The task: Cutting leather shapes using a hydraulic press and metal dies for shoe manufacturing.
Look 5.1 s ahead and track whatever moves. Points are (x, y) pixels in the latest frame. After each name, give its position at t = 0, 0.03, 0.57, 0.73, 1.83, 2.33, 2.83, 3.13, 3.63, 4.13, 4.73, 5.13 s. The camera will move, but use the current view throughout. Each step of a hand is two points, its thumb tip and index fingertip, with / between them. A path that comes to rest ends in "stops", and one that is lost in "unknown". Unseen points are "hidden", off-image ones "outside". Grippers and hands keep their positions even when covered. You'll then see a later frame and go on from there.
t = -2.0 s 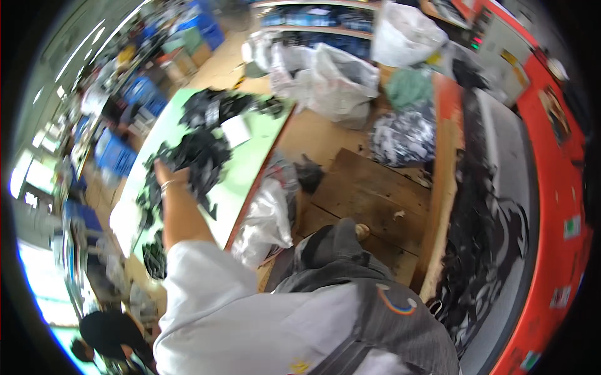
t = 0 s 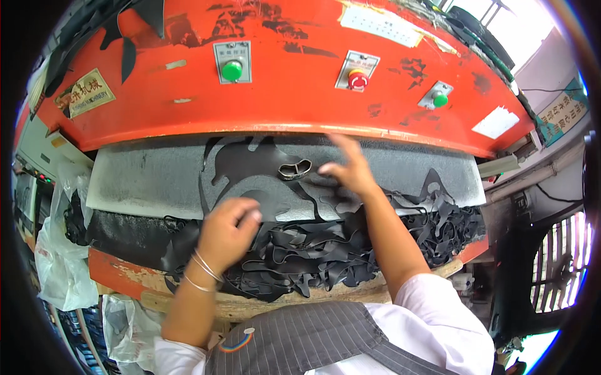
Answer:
curved metal cutting die: (295, 170) (295, 170) hidden hidden (308, 154) (276, 160) (275, 163) (275, 163) (277, 168) (278, 174) (261, 159) (263, 158)
sliding press table with grey cutting board: (286, 204) (286, 204) (286, 204) (286, 204) (286, 204) (286, 204) (286, 204) (286, 204) (273, 218) (268, 222) (274, 213) (274, 213)
left hand: (267, 225)/(265, 215) (254, 208)/(252, 200) (240, 195)/(228, 209) (258, 301)/(251, 303) (257, 185)/(257, 169) (261, 180)/(254, 166) (257, 174)/(250, 163) (261, 114)/(254, 114) (256, 315)/(252, 313) (255, 309)/(246, 312) (252, 180)/(245, 166) (253, 176)/(246, 167)
right hand: (326, 168)/(327, 142) (346, 155)/(355, 132) (472, 135)/(482, 132) (479, 151)/(487, 143) (311, 159)/(301, 146) (280, 168)/(288, 154) (289, 169)/(294, 140) (473, 107)/(483, 108) (436, 158)/(447, 146) (284, 184)/(293, 163) (267, 164)/(258, 144) (270, 166)/(265, 139)

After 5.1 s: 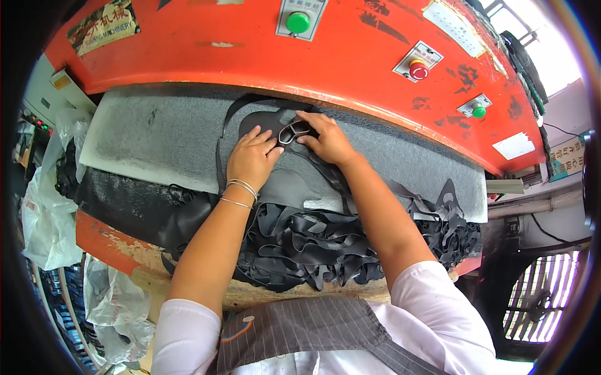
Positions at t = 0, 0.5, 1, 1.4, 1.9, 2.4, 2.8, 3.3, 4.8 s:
curved metal cutting die: (293, 132) hidden hidden hidden hidden (288, 144) (310, 125) (281, 173) hidden
left hand: (280, 151)/(273, 140) (340, 85)/(325, 87) (317, 193)/(302, 188) (270, 273)/(254, 272) (266, 302)/(258, 301) (270, 190)/(257, 184) (271, 165)/(259, 166) (257, 174)/(257, 168) (269, 310)/(263, 308)
right hand: (300, 143)/(300, 113) (507, 136)/(513, 143) (501, 150)/(508, 159) (419, 231)/(442, 210) (310, 315)/(309, 302) (302, 151)/(291, 135) (308, 136)/(313, 117) (286, 190)/(291, 164) (384, 246)/(409, 220)

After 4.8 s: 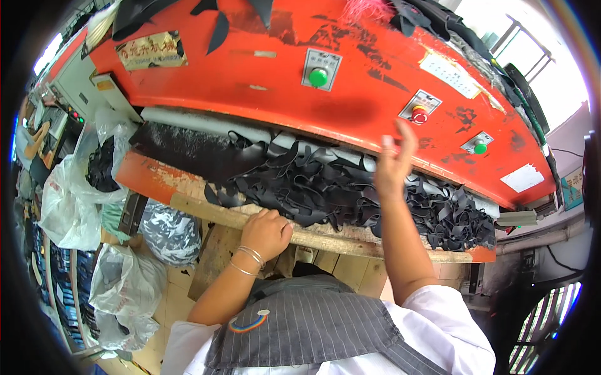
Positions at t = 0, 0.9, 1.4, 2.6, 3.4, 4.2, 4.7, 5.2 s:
curved metal cutting die: hidden (330, 112) (301, 106) hidden hidden (316, 106) (302, 104) (306, 96)
left hand: (292, 228)/(286, 230) (292, 123)/(294, 112) (288, 118)/(284, 95) (345, 69)/(334, 75) (285, 217)/(277, 217) (292, 123)/(288, 108) (279, 108)/(279, 109) (289, 117)/(285, 112)
right hand: (387, 139)/(401, 123) (321, 115)/(327, 113) (301, 121)/(307, 98) (483, 108)/(496, 120) (301, 243)/(303, 228) (308, 112)/(310, 108) (298, 112)/(302, 99) (306, 109)/(312, 91)

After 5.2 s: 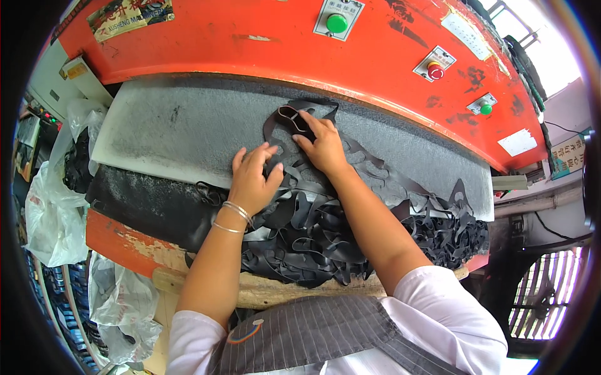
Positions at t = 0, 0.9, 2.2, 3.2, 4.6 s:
curved metal cutting die: (294, 120) hidden (317, 111) (440, 264) (381, 138)
black leather sheet with cutouts: (308, 187) (308, 187) (286, 200) (365, 222) (351, 210)
small stack of black leather cut pieces: (269, 167) (355, 59) (197, 239) (302, 141) (323, 159)
left hand: (276, 166)/(269, 156) (367, 63)/(352, 56) (207, 243)/(195, 236) (317, 151)/(303, 146) (329, 159)/(337, 145)
right hand: (295, 139)/(302, 112) (506, 126)/(511, 140) (306, 123)/(307, 108) (428, 274)/(436, 266) (365, 155)/(364, 130)

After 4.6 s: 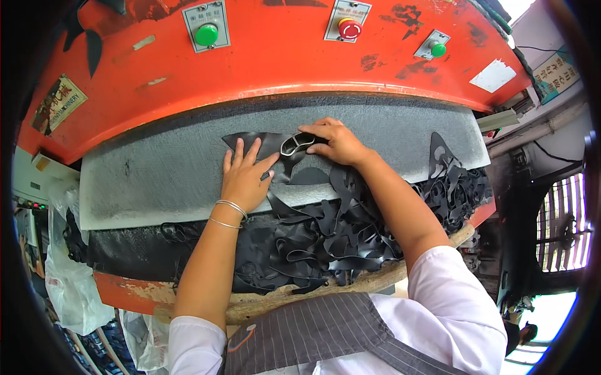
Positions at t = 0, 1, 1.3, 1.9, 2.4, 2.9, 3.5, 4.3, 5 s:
curved metal cutting die: (297, 143) hidden hidden (302, 177) (267, 159) (270, 157) (278, 188) (266, 188) (270, 143)
sliding press table with grey cutting board: (286, 197) (286, 197) (295, 207) (287, 205) (287, 205) (287, 205) (287, 205) (280, 208) (280, 203)
small stack of black leather cut pieces: (266, 175) (244, 231) (272, 322) (273, 243) (266, 187) (262, 190) (212, 120) (273, 318) (249, 181)
left hand: (271, 173)/(276, 156) (252, 213)/(241, 211) (279, 315)/(270, 314) (283, 245)/(272, 242) (272, 184)/(262, 184) (269, 185)/(261, 185) (223, 108)/(205, 118) (278, 316)/(271, 318) (253, 184)/(245, 176)
right hand: (310, 155)/(298, 130) (475, 110)/(494, 105) (440, 139)/(459, 117) (307, 174)/(303, 146) (285, 158)/(274, 137) (287, 161)/(279, 134) (469, 72)/(490, 71) (268, 177)/(288, 154) (273, 154)/(278, 137)

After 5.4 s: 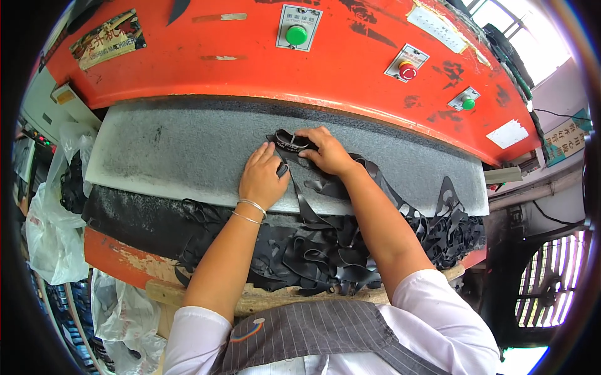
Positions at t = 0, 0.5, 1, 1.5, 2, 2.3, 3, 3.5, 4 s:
curved metal cutting die: (291, 142) (293, 142) (292, 134) (291, 127) (289, 120) (389, 133) (401, 205) (404, 265) (448, 242)
black leather sheet with cutouts: (329, 216) (329, 216) (329, 216) (329, 216) (329, 216) (346, 205) (290, 198) (344, 238) (344, 238)
sliding press table with grey cutting board: (285, 198) (285, 198) (285, 198) (297, 211) (403, 198) stops
small stack of black leather cut pieces: (282, 169) (266, 153) (284, 174) (265, 310) (312, 254) (324, 257) (354, 263) (376, 267) (388, 276)
left hand: (285, 169)/(277, 162) (281, 147)/(271, 152) (304, 178)/(278, 181) (276, 307)/(270, 306) (319, 264)/(322, 233) (290, 238)/(290, 223) (84, 180)/(75, 179) (392, 269)/(384, 250) (401, 276)/(390, 273)
right hand: (302, 154)/(297, 133) (343, 148)/(357, 118) (487, 142)/(500, 142) (364, 153)/(371, 132) (281, 131)/(285, 121) (387, 148)/(393, 143) (292, 237)/(294, 216) (397, 283)/(393, 261) (442, 251)/(446, 240)

